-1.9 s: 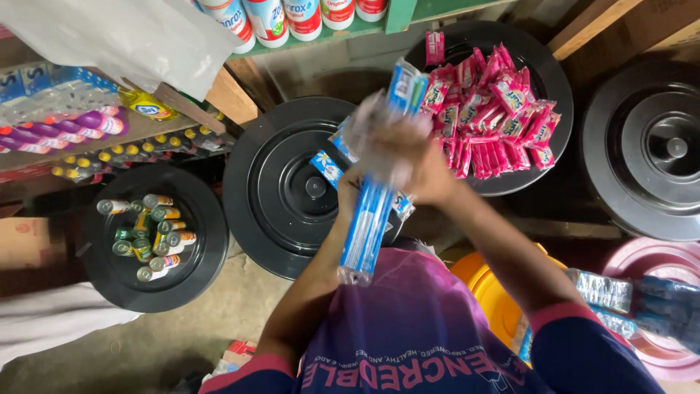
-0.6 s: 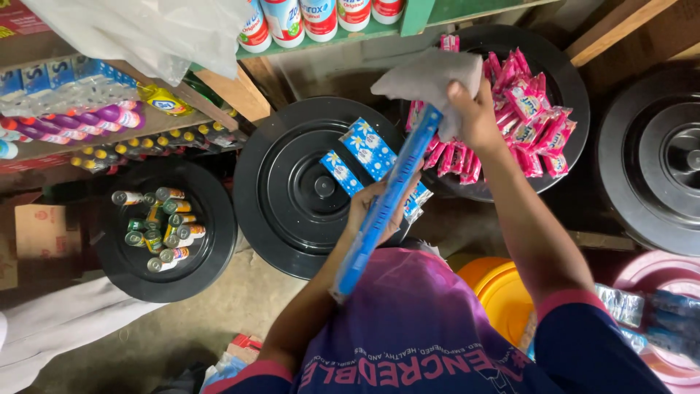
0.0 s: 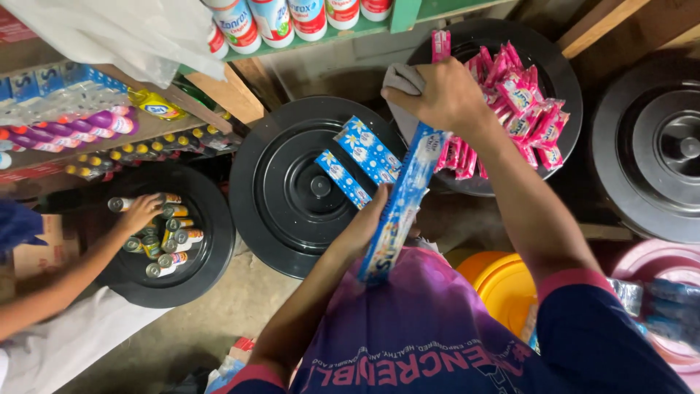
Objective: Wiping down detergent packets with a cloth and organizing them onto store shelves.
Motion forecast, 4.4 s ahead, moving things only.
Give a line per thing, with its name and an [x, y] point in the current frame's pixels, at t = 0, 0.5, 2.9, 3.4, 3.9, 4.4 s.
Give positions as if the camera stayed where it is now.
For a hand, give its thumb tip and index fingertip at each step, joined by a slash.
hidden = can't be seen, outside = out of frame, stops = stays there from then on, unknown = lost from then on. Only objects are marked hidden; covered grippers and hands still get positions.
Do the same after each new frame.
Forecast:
grey cloth: [402, 93] [543, 28] hidden hidden [427, 209] [472, 220]
long blue Surf detergent packet: [405, 202] [423, 145] outside outside outside hidden
left hand: [384, 185]/[409, 192] [405, 184]/[409, 163] outside outside outside [343, 156]/[344, 149]
right hand: [391, 89]/[416, 88] [544, 7]/outside unknown

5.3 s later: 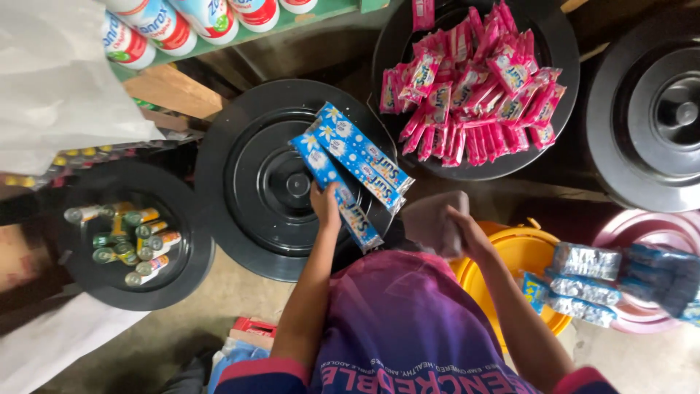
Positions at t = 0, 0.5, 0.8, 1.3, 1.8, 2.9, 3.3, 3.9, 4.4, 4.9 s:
grey cloth: [435, 222] [386, 236] [347, 249] [344, 274] [361, 243] [396, 209] [366, 162] [331, 215] [373, 117] [312, 222]
long blue Surf detergent packet: [337, 192] [329, 192] [335, 216] [330, 207] [367, 211] [403, 216] [389, 230] [356, 213] [366, 256] [330, 225]
left hand: [341, 180]/[330, 176] [324, 167]/[313, 154] [321, 185]/[346, 175] [311, 173]/[326, 157] [351, 198]/[367, 177] [368, 187]/[382, 170] [345, 186]/[371, 162] [337, 185]/[348, 194] [368, 202]/[385, 174] [323, 180]/[353, 161]
right hand: [450, 207]/[444, 214] [368, 251]/[378, 236] [349, 278]/[338, 242] [342, 323]/[327, 275] [356, 258]/[346, 221] [409, 241]/[399, 188] [368, 208]/[357, 162] [345, 245]/[329, 207] [356, 107]/[370, 115] [326, 265]/[319, 200]

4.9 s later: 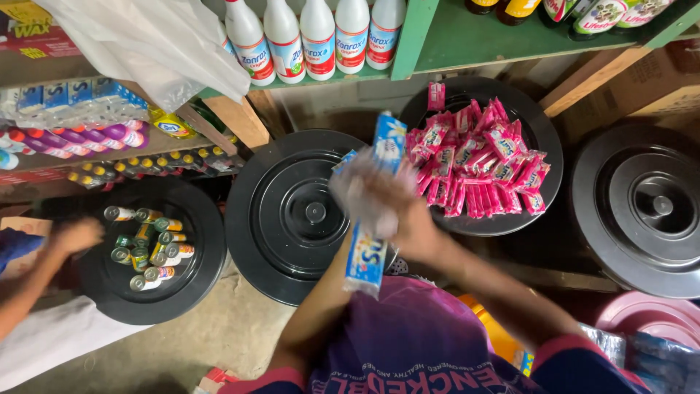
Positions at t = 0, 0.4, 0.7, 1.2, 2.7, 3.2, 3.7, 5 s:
grey cloth: [366, 192] [368, 228] [426, 98] [444, 102] hidden hidden hidden [461, 258]
long blue Surf detergent packet: [376, 204] [386, 223] [398, 213] [428, 195] outside outside outside hidden
left hand: [372, 175]/[397, 166] [367, 199]/[401, 204] [384, 192]/[398, 187] [419, 219]/[424, 220] outside outside outside [375, 206]/[363, 209]
right hand: [370, 230]/[375, 176] [370, 250]/[357, 229] [418, 120]/[426, 106] [455, 97]/[449, 99] unknown

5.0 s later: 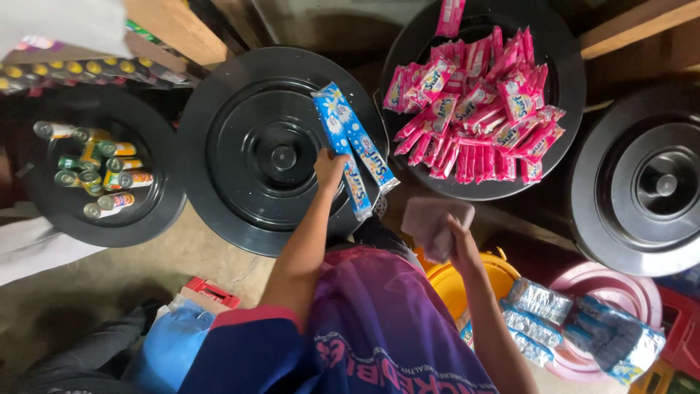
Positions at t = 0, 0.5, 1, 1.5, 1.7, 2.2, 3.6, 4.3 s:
grey cloth: [435, 224] [369, 226] [350, 222] [450, 111] [450, 125] [336, 285] [306, 238] [409, 68]
long blue Surf detergent packet: [343, 155] [317, 142] [362, 185] [386, 235] [388, 235] [348, 183] [352, 180] [358, 223]
left hand: [350, 155]/[338, 155] [301, 128]/[305, 109] [342, 167]/[353, 147] [384, 210]/[408, 189] [385, 202]/[408, 180] [332, 143]/[357, 135] [328, 147]/[344, 132] [350, 184]/[386, 168]
right hand: [449, 216]/[449, 216] [347, 225]/[360, 226] [339, 263]/[354, 211] [476, 110]/[460, 91] [429, 111]/[440, 119] [337, 329]/[328, 289] [305, 283]/[307, 223] [423, 87]/[415, 75]

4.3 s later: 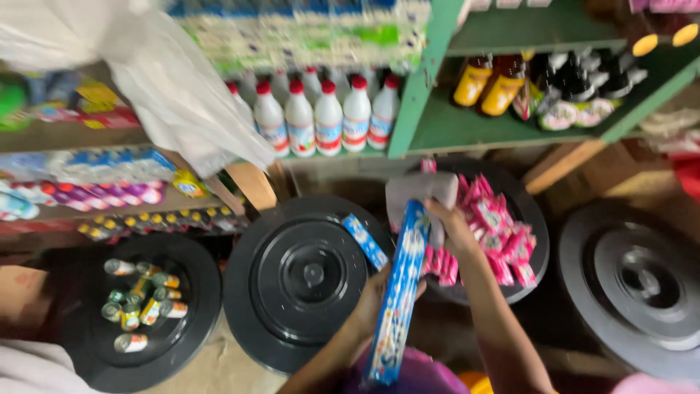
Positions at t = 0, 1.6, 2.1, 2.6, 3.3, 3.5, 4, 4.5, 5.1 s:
grey cloth: [418, 199] hidden hidden [587, 296] [509, 323] [517, 363] [489, 365] [415, 268] [412, 220]
long blue Surf detergent packet: [398, 293] outside outside outside hidden hidden hidden hidden hidden
long blue Surf detergent packet: [366, 243] [366, 243] [366, 243] [366, 243] [376, 260] [368, 274] [369, 278] [399, 274] [378, 308]
left hand: [389, 267]/[412, 258] outside/[358, 6] [383, 43]/[383, 12] [375, 50]/[370, 9] [375, 267]/[373, 266] [377, 288]/[361, 293] [371, 293]/[367, 291] [392, 304]/[391, 282] [358, 296]/[398, 276]

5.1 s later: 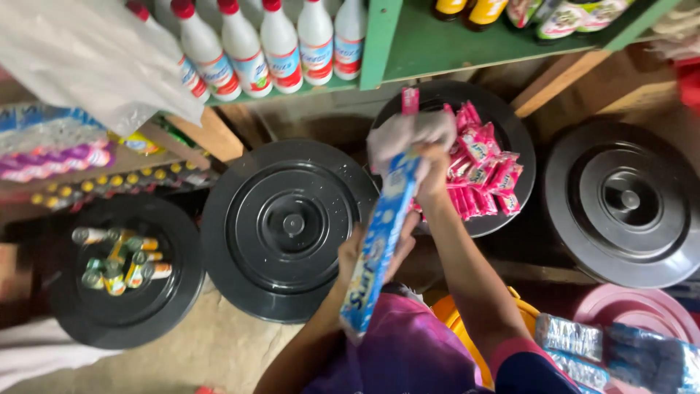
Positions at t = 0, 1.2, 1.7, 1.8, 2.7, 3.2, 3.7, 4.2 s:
grey cloth: [409, 137] [402, 130] [371, 124] [341, 154] [311, 304] [401, 131] [400, 221] [397, 235]
long blue Surf detergent packet: [380, 243] [371, 250] [348, 237] [347, 217] [345, 226] [388, 246] [383, 202] [395, 188]
left hand: [355, 226]/[396, 201] [364, 229]/[376, 211] [338, 195]/[368, 183] [333, 188]/[350, 169] [335, 200]/[352, 181] [380, 204]/[384, 188] [378, 186]/[370, 150] [397, 164]/[397, 156]
right hand: [428, 145]/[424, 153] [407, 155]/[406, 137] [350, 150]/[372, 130] [335, 191]/[354, 141] [334, 351]/[315, 300] [384, 163]/[396, 147] [382, 236]/[377, 217] [407, 248]/[394, 253]

